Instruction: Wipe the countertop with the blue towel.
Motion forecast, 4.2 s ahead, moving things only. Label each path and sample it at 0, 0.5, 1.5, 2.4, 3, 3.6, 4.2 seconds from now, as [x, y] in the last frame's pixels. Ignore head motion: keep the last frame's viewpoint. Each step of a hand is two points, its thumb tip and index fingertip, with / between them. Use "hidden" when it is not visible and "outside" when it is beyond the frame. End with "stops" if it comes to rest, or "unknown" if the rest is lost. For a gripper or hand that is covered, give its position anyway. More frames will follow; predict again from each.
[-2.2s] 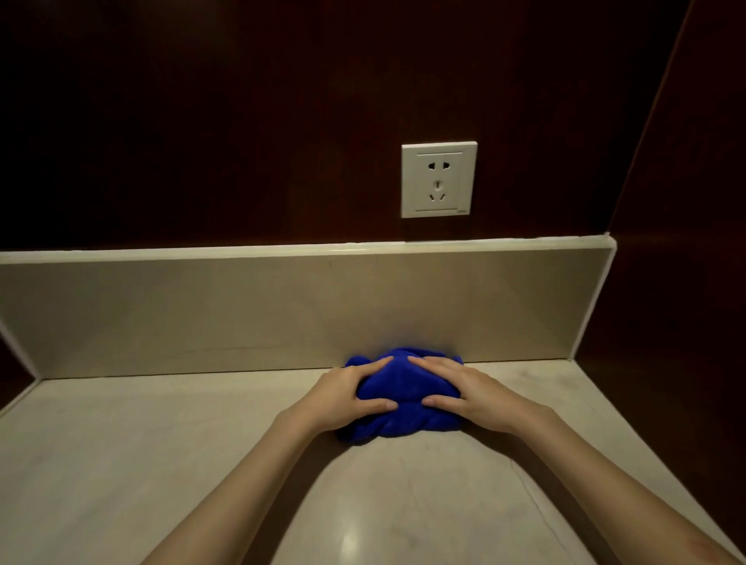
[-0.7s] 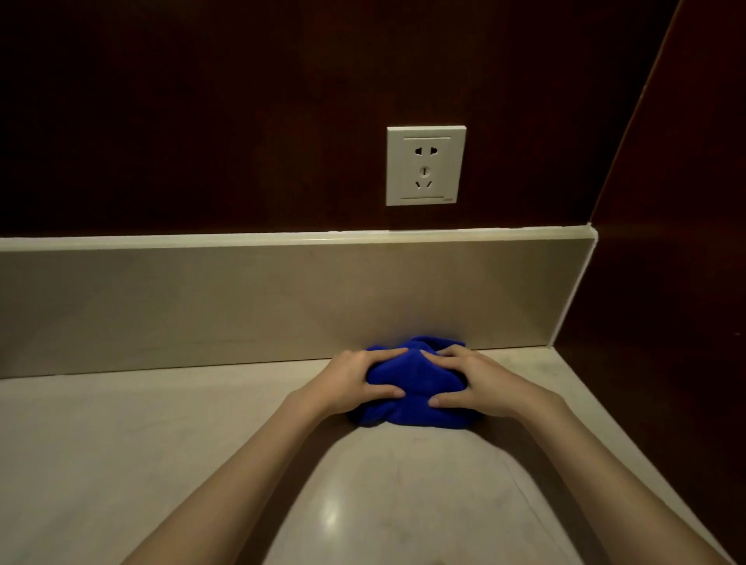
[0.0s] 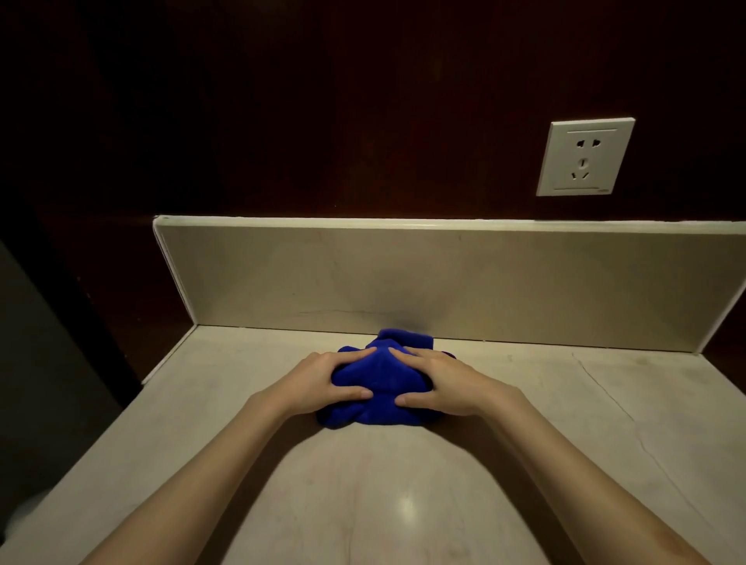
blue towel: [382, 380] [437, 388] [702, 405] [477, 424] [410, 440] [641, 460] outside
left hand: [373, 389]/[376, 343] [437, 399]/[433, 348] [714, 415]/[692, 368] [471, 440]/[468, 383] [401, 456]/[396, 396] [644, 479]/[612, 408] outside/[735, 410]
right hand: [389, 398]/[379, 349] [458, 404]/[440, 353] [732, 426]/[697, 375] [495, 447]/[479, 386] [425, 460]/[410, 398] [671, 484]/[638, 410] outside

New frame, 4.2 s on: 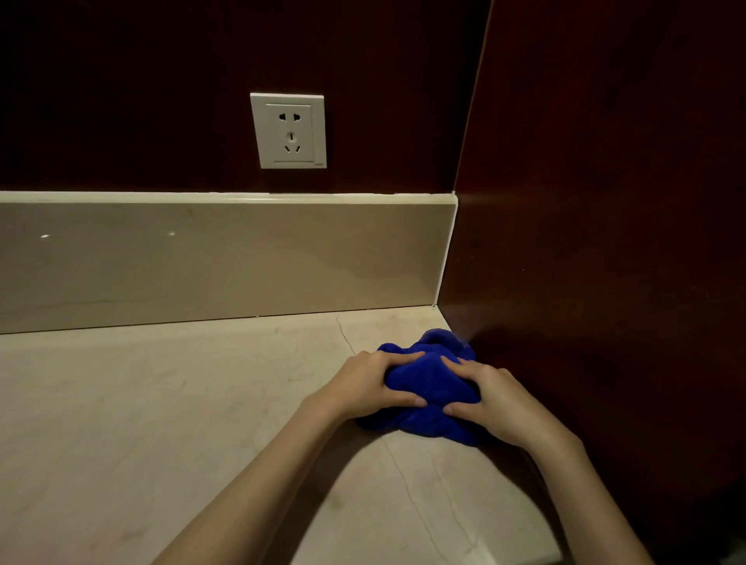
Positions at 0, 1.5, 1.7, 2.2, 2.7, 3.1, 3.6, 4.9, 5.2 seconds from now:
blue towel: [430, 386] [2, 511] [36, 506] [295, 460] [451, 440] [423, 447] [154, 534] [353, 559] [494, 545]
left hand: [429, 395]/[425, 347] outside/[21, 442] [21, 548]/[57, 436] [282, 495]/[291, 398] [448, 463]/[448, 386] [409, 475]/[413, 393] outside/[175, 461] outside/[367, 482] outside/[498, 474]
right hand: [440, 405]/[436, 348] [1, 551]/[18, 445] [52, 539]/[58, 439] [311, 490]/[304, 405] [462, 464]/[463, 392] [429, 477]/[425, 397] outside/[168, 453] outside/[363, 485] outside/[493, 470]

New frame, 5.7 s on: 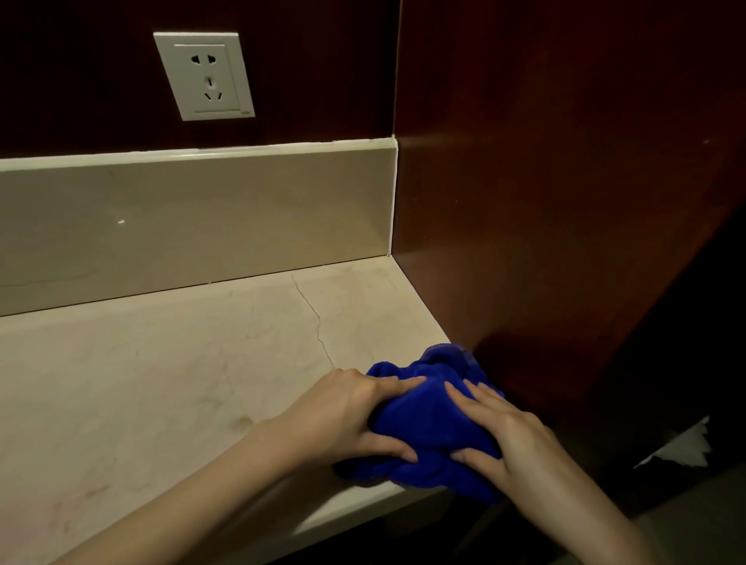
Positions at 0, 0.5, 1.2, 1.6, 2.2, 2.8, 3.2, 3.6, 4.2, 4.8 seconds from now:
blue towel: [429, 424] [396, 361] [361, 287] [355, 273] [345, 275] [197, 305] [82, 327] outside outside outside
left hand: [427, 446]/[440, 363] [390, 369]/[408, 315] [357, 291]/[362, 253] [352, 279]/[353, 244] [335, 280]/[335, 249] [180, 313]/[185, 276] [62, 338]/[73, 296] outside outside outside
right hand: [441, 434]/[436, 361] [407, 369]/[411, 314] [369, 291]/[372, 258] [365, 276]/[359, 246] [351, 279]/[345, 245] [199, 308]/[200, 264] [85, 332]/[94, 283] [3, 348]/[16, 297] outside outside

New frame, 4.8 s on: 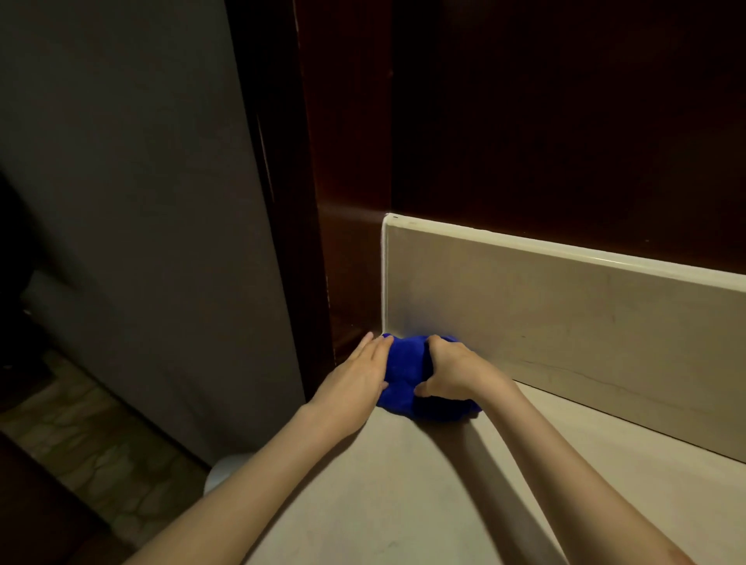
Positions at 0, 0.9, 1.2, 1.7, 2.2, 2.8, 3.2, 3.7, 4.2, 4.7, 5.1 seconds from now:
blue towel: [411, 375] [387, 385] [382, 393] [343, 466] outside outside outside outside hidden hidden hidden
left hand: [385, 372]/[391, 323] [382, 399]/[370, 362] [386, 411]/[361, 354] [343, 492]/[307, 414] outside/[232, 533] outside outside unknown
right hand: [413, 387]/[421, 352] [402, 394]/[381, 353] [402, 401]/[372, 364] [365, 470]/[324, 419] outside/[254, 515] outside outside outside unknown

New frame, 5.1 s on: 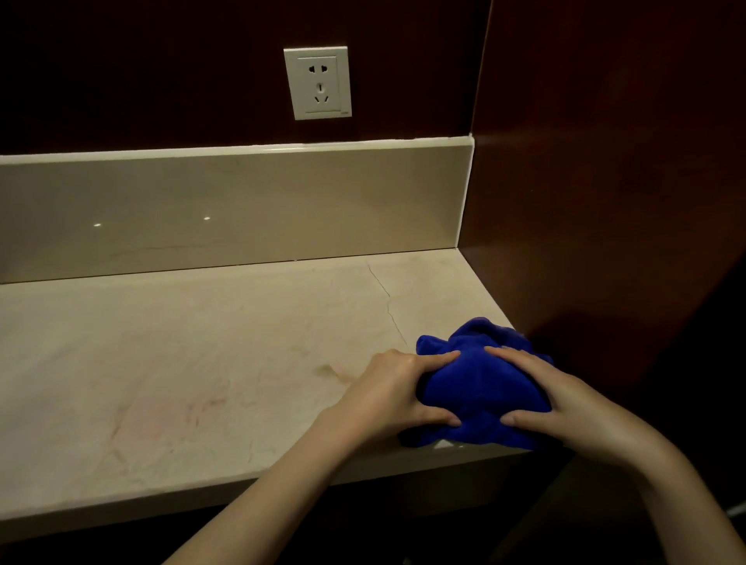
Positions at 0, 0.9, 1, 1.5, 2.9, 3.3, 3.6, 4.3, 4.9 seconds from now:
blue towel: [480, 387] [446, 327] [439, 317] [419, 279] [382, 341] [362, 403] [355, 386] [319, 294] [315, 271]
left hand: [465, 412]/[466, 339] [429, 341]/[432, 296] [424, 331]/[426, 288] [401, 287]/[406, 254] [366, 363]/[369, 318] [345, 428]/[351, 363] [332, 405]/[344, 350] [304, 304]/[310, 279] [301, 278]/[308, 252]
right hand: [495, 415]/[484, 341] [456, 340]/[452, 292] [450, 330]/[447, 285] [424, 287]/[425, 250] [394, 360]/[386, 303] [379, 427]/[374, 348] [367, 404]/[363, 334] [330, 300]/[323, 266] [321, 277]/[326, 242]

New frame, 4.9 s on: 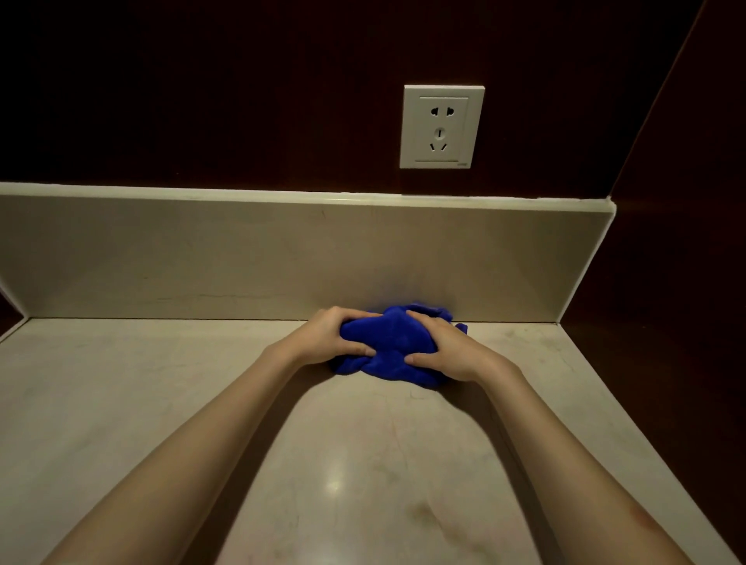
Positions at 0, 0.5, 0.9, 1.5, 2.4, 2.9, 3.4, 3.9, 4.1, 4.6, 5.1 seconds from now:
blue towel: [392, 345] [375, 408] [341, 540] outside [274, 371] [278, 347] [237, 413] outside outside [125, 512] [167, 371]
left hand: [376, 354]/[383, 317] [358, 426]/[363, 386] outside/[326, 499] outside/[293, 525] [250, 386]/[269, 342] [255, 361]/[271, 323] [205, 439]/[229, 386] outside/[126, 554] outside [82, 530]/[122, 470] [130, 382]/[157, 350]
right hand: [402, 356]/[406, 307] [386, 433]/[390, 362] outside/[358, 464] outside/[327, 512] [281, 386]/[295, 329] [285, 364]/[298, 313] [242, 445]/[262, 372] outside/[177, 520] outside/[142, 561] [127, 540]/[165, 437] [168, 387]/[198, 331]

